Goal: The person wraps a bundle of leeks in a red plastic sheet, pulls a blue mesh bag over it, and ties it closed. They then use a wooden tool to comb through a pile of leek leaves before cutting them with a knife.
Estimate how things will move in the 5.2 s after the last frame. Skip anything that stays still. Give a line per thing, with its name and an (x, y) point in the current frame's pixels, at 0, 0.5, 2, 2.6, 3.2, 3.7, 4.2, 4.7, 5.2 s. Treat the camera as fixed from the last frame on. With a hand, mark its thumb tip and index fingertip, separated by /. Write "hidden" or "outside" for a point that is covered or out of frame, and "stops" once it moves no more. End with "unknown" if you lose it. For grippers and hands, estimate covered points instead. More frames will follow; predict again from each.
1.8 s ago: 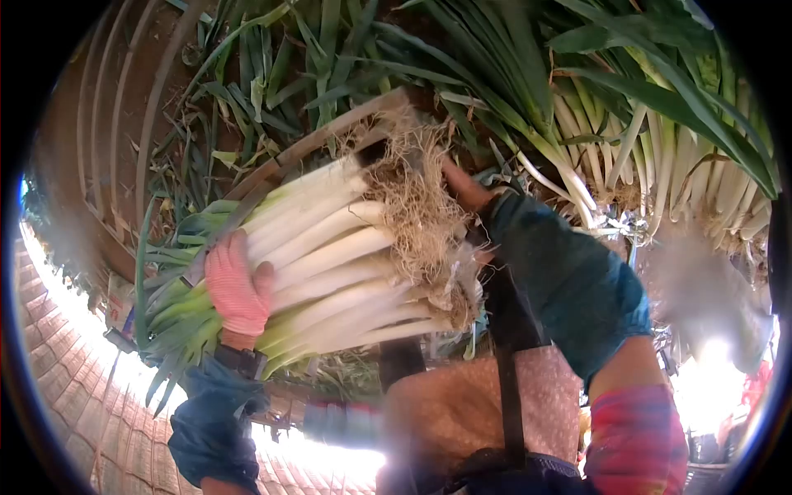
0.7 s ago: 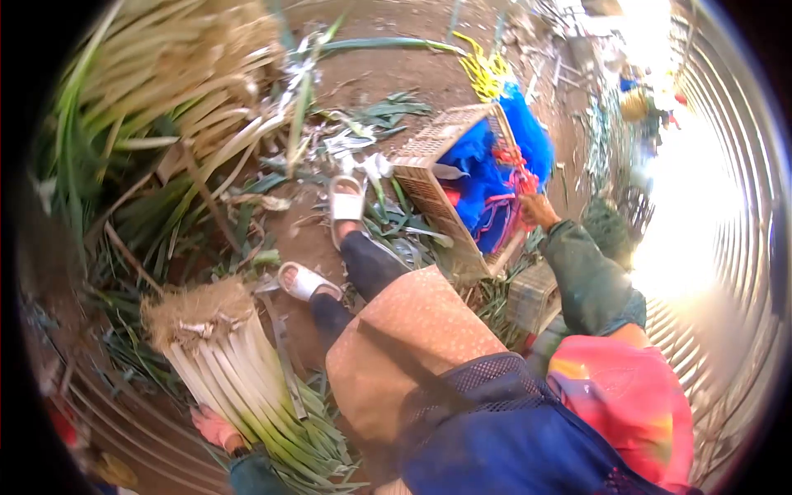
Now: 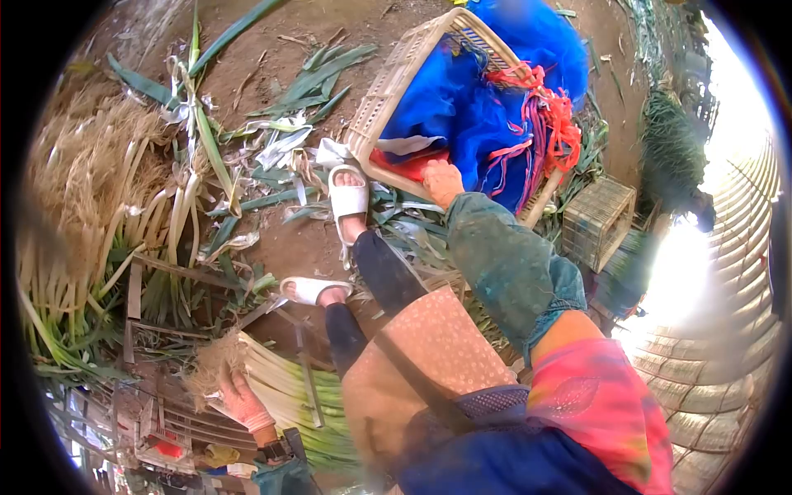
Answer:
red plastic sheet: (415, 166) (416, 159) (354, 238) (226, 481) outside outside hidden outside outside
left hand: (235, 373)/(224, 362) (338, 274)/(329, 261) (278, 265)/(277, 252) outside/(196, 470) outside unknown
right hand: (425, 178)/(426, 176) (444, 162)/(454, 166) (431, 169)/(433, 168) (178, 241)/(180, 216) outside/(238, 479) outside unknown

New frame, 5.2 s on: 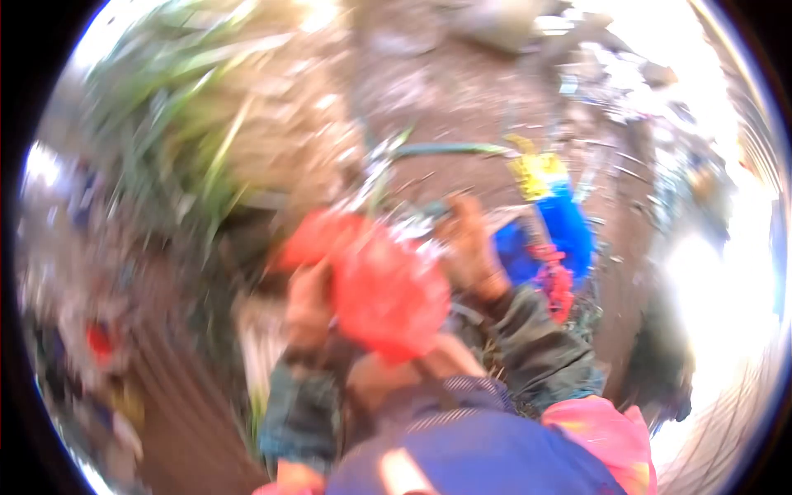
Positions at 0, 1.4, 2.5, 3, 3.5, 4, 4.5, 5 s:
red plastic sheet: (377, 282) (413, 287) (364, 230) (284, 289) (226, 356) (291, 387) (269, 331) (279, 331)
left hand: (338, 264)/(339, 255) (423, 246)/(422, 243) (351, 250)/(345, 243) (325, 321)/(319, 317) (225, 402)/(215, 377) (260, 422)/(264, 418) (228, 320)/(231, 320) (246, 316)/(244, 316)
right hand: (441, 231)/(438, 213) (434, 271)/(419, 257) (372, 218)/(360, 224) (276, 249)/(274, 249) (255, 415)/(238, 412) (312, 332)/(309, 332) (308, 302)/(307, 304) (300, 305)/(306, 304)

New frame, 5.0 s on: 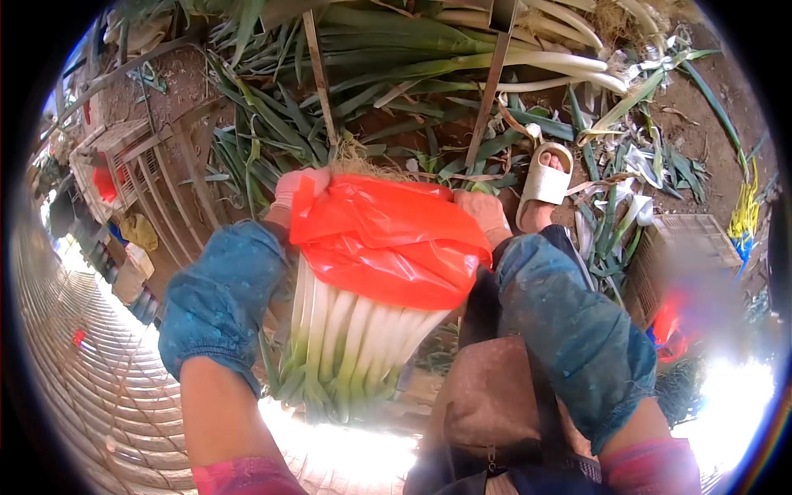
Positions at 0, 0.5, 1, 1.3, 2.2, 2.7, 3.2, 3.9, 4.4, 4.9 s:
red plastic sheet: (386, 241) (384, 238) (390, 244) (388, 243) (408, 253) (409, 260) (418, 263) (412, 260) (404, 258) (399, 249)
left hand: (321, 185)/(315, 182) (348, 176)/(348, 172) (363, 184)/(367, 180) (355, 186)/(360, 183) (373, 301)/(384, 277) (375, 328)/(379, 322) (386, 312)/(394, 304) (395, 316)/(399, 300) (372, 289)/(352, 270) (314, 260)/(303, 249)
right hand: (453, 204)/(462, 204) (435, 188)/(437, 181) (457, 212)/(447, 207) (461, 245)/(456, 237) (465, 310)/(467, 302) (452, 342)/(450, 333) (451, 313)/(444, 319) (459, 315)/(448, 318) (445, 323)/(437, 325) (464, 304)/(461, 308)

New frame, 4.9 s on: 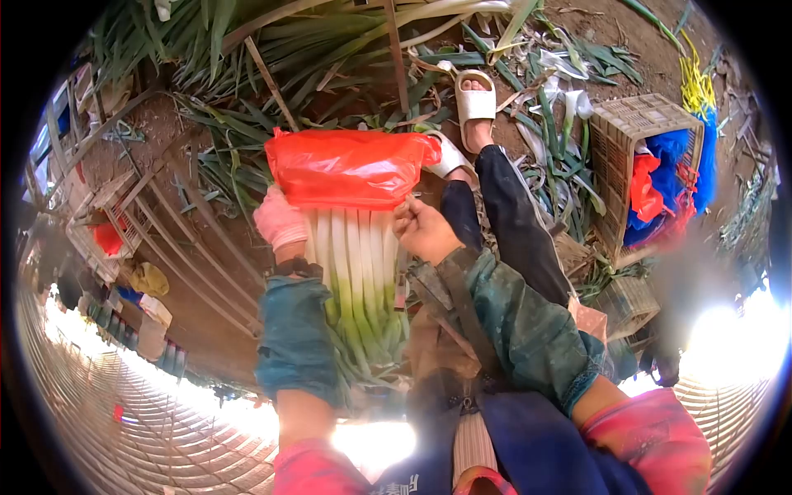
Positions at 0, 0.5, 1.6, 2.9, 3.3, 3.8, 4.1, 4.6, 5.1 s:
red plastic sheet: (349, 168) (333, 173) stops
blue mesh bag with red drawstring: hidden hidden hidden (657, 210) (667, 201) (740, 232) hidden (760, 208) (758, 185)
left hand: (290, 194)/(282, 192) (293, 203)/(282, 204) (405, 261)/(394, 245) (664, 142)/(653, 136) (647, 143)/(636, 138) (719, 218)/(709, 191) (731, 229)/(714, 187) (764, 186)/(762, 176) (714, 166)/(721, 120)
right hand: (409, 194)/(407, 196) (414, 208)/(408, 215) (670, 224)/(665, 224) (665, 219)/(666, 230) (674, 211)/(672, 209) (750, 250)/(750, 247) unknown

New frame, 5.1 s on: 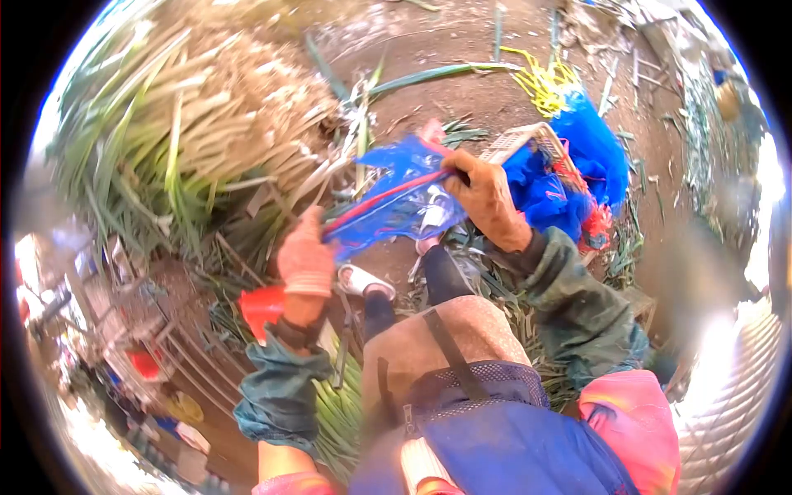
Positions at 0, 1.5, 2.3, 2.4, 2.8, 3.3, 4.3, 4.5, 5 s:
bundle of leeks: (334, 390) (334, 390) (334, 390) (334, 390) (334, 390) (334, 390) (334, 390) (334, 390) (302, 358)
blue mesh bag with red drawstring: (396, 198) (262, 291) (283, 287) (278, 292) (254, 302) (269, 327) (290, 328) stops
left hand: (329, 241)/(320, 215) (243, 341)/(243, 335) (275, 356)/(273, 353) (272, 363)/(268, 357) (270, 353)/(263, 342) (268, 397)/(268, 393) (265, 361)/(264, 364) (271, 385)/(270, 387) (251, 329)/(256, 330)
right hand: (444, 186)/(444, 171) (339, 309)/(332, 303) (357, 335)/(354, 329) (346, 334)/(341, 327) (283, 344)/(278, 339) (314, 386)/(313, 383) (356, 353)/(358, 353) (363, 358)/(364, 358) (331, 333)/(332, 331)

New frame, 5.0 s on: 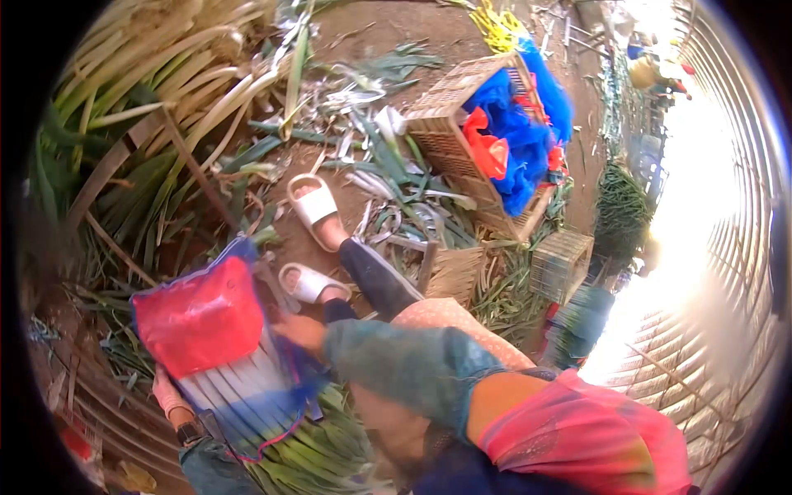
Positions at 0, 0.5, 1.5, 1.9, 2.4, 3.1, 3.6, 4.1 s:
bundle of leeks: (247, 390) (225, 310) (225, 310) (225, 310) (225, 310) (225, 310) (225, 310) hidden
blue mesh bag with red drawstring: (229, 359) (230, 293) (230, 293) (230, 293) (230, 293) (230, 293) (230, 293) hidden
blue mesh bag with yellow drawstring: hidden hidden (518, 89) (504, 92) (575, 45) (559, 24) (651, 34) (706, 112)
beige plastic crate: (483, 142) (483, 142) (483, 142) (496, 139) (506, 99) stops
left hand: (157, 365)/(166, 364) (205, 420)/(206, 421) (488, 86)/(466, 70) (477, 101)/(466, 84) (482, 37)/(478, 34) (569, 36)/(563, 33) outside (711, 83)/(710, 84)
right hand: (282, 338)/(281, 335) (410, 257)/(408, 257) (550, 178)/(547, 178) (515, 82)/(515, 81) (581, 62)/(578, 54) (582, 51)/(586, 42) (681, 60)/(680, 58) (708, 104)/(708, 100)

